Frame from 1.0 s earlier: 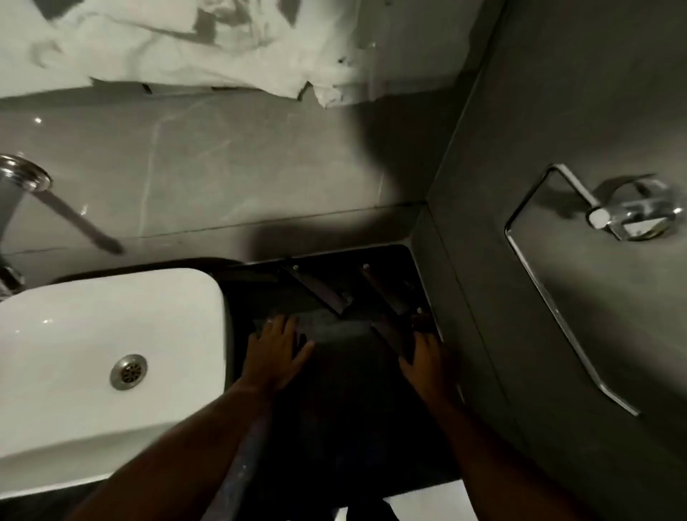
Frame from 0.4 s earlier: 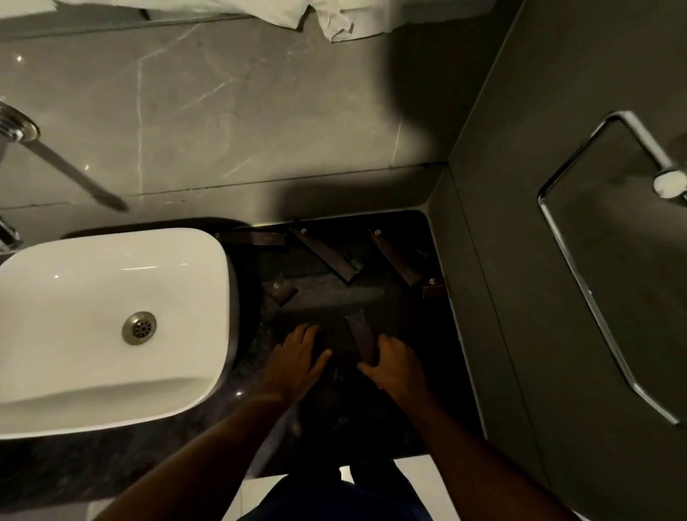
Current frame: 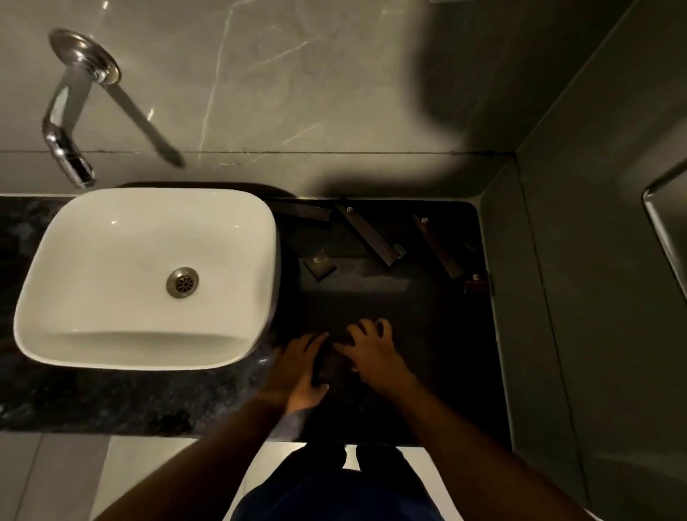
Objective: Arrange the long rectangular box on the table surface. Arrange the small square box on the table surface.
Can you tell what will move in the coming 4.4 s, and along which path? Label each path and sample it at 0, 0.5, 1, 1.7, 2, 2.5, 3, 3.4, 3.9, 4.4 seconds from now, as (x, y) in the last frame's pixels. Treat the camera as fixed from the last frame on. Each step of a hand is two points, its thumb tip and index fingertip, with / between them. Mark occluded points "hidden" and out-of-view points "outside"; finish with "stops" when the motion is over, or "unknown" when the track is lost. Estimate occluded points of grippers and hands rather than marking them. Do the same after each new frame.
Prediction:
long brown box: (363, 326) (312, 335) (306, 341) (305, 350) (304, 355) (322, 361) stops
long brown box: (438, 247) (427, 234) (437, 232) (336, 355) (333, 358) (345, 358) stops
long brown box: (368, 234) (368, 234) (368, 234) (368, 234) (368, 234) (357, 222) (396, 222) (443, 358) (438, 366) (436, 368)
long brown box: (301, 212) (301, 212) (301, 212) (301, 212) (301, 212) (302, 203) (304, 194) (402, 336) (407, 359) (410, 375)
left hand: (328, 387)/(325, 333) (325, 381)/(308, 379) (326, 378)/(306, 378) (308, 358)/(302, 345) (306, 360)/(298, 346) (322, 233)/(318, 203) (334, 218)/(338, 210) (392, 371)/(395, 374) (409, 387)/(411, 357) (348, 304)/(347, 280)
right hand: (351, 365)/(337, 345) (424, 259)/(443, 234) (423, 256)/(440, 250) (326, 368)/(341, 350) (326, 363)/(347, 347) (365, 240)/(379, 226) (390, 246)/(402, 241) (430, 387)/(445, 381) (436, 379)/(445, 364) (470, 331)/(480, 308)

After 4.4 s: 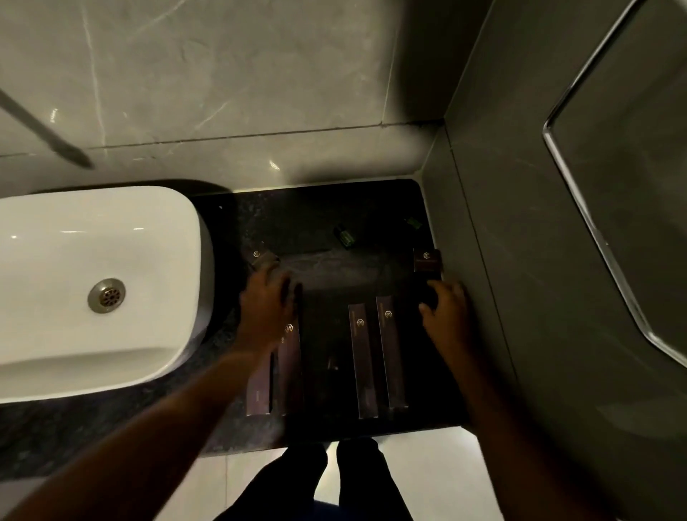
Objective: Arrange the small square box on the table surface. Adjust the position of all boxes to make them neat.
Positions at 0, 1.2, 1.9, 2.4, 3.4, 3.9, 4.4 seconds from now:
long brown box: (259, 385) (259, 385) (259, 385) (259, 385) (259, 385) (241, 346) (237, 359)
long brown box: (289, 363) (289, 363) (289, 363) (289, 363) (289, 363) (274, 342) (288, 351)
small square brown box: (261, 258) (265, 271) stops
small square brown box: (426, 261) (290, 270) stops
small dark bottle: (345, 236) (345, 236) (353, 253) (359, 264) (363, 275) stops
small dark bottle: (412, 224) hidden hidden (393, 247) (383, 272) stops
left hand: (290, 296)/(287, 270) (259, 276)/(262, 262) (357, 227)/(326, 228) (366, 274)/(359, 258) (283, 326)/(279, 312) (259, 367)/(254, 338) (260, 365)/(255, 339)
right hand: (420, 308)/(429, 284) (297, 288)/(293, 261) (407, 224)/(411, 222) (392, 255)/(392, 237) (404, 317)/(412, 303) (276, 385)/(276, 343) (281, 387)/(287, 345)

